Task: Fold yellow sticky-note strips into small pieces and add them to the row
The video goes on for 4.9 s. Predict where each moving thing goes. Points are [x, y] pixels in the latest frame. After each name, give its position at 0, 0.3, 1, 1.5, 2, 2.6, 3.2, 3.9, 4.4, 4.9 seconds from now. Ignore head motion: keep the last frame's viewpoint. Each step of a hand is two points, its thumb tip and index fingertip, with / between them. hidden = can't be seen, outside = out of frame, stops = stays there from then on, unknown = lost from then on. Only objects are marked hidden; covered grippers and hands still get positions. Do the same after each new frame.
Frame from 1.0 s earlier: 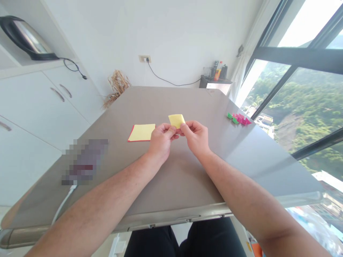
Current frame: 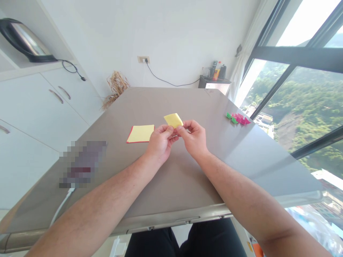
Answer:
folded yellow paper: [174, 121] [173, 120] [175, 120] [175, 121] [180, 124] [177, 128] [177, 130] [177, 131] stops
left hand: [175, 127]/[173, 130] [174, 126]/[172, 129] [176, 126]/[172, 131] [176, 127]/[171, 130] [180, 128]/[176, 132] [180, 130]/[178, 128] [179, 130]/[177, 129] [181, 134]/[179, 132] [180, 132]/[178, 132] [179, 131]/[177, 132]
right hand: [177, 127]/[179, 128] [181, 126]/[179, 126] [180, 126]/[180, 128] [179, 126]/[179, 128] [178, 127]/[179, 130] [173, 132]/[181, 138] [173, 133]/[178, 139] [174, 136]/[181, 141] [174, 135]/[180, 141] [177, 131]/[179, 134]

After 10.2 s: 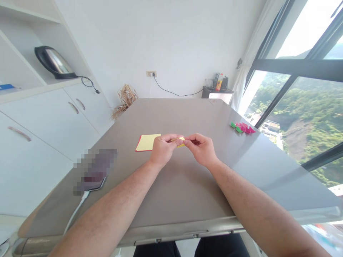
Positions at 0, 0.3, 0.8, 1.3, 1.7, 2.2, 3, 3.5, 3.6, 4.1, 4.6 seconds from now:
left hand: [185, 139]/[183, 137] [185, 139]/[183, 137] [183, 138]/[182, 137] [184, 139]/[183, 138] [184, 138]/[183, 139] [188, 141]/[184, 144] [185, 141]/[181, 144] [186, 144]/[183, 143] [186, 145]/[184, 143] [184, 142]/[182, 140] [184, 143]/[181, 133]

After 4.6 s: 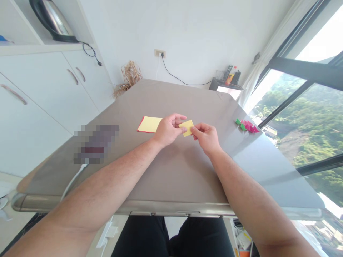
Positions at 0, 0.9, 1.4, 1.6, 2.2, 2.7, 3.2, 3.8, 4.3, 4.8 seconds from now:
right hand: [191, 128]/[192, 133] [190, 129]/[191, 124] [191, 127]/[194, 123] [192, 128]/[196, 126] [191, 126]/[195, 116] [192, 125]/[195, 130] [192, 126]/[196, 120] [190, 129]/[191, 130] [189, 127]/[192, 128] [196, 128]/[191, 122]

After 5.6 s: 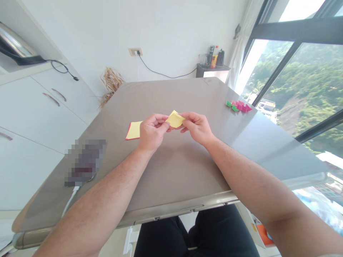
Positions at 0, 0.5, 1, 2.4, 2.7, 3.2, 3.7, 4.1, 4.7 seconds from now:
right hand: [182, 123]/[175, 118] [183, 123]/[176, 120] [183, 123]/[175, 120] [182, 122]/[178, 122] [183, 122]/[179, 122] [183, 122]/[180, 122] [178, 123]/[180, 123] [174, 122]/[178, 124] [174, 123]/[178, 126]

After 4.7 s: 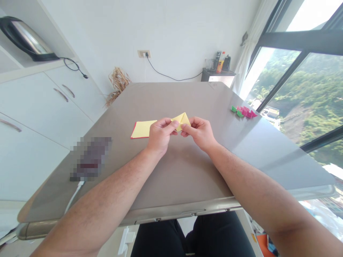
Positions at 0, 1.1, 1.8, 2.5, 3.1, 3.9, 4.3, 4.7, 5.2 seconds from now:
right hand: [181, 125]/[184, 128] [178, 126]/[183, 131] [178, 126]/[182, 131] [182, 127]/[186, 131] [181, 127]/[185, 130] [181, 126]/[186, 130] [183, 120]/[189, 123] [186, 116]/[185, 126] [182, 122]/[184, 127]

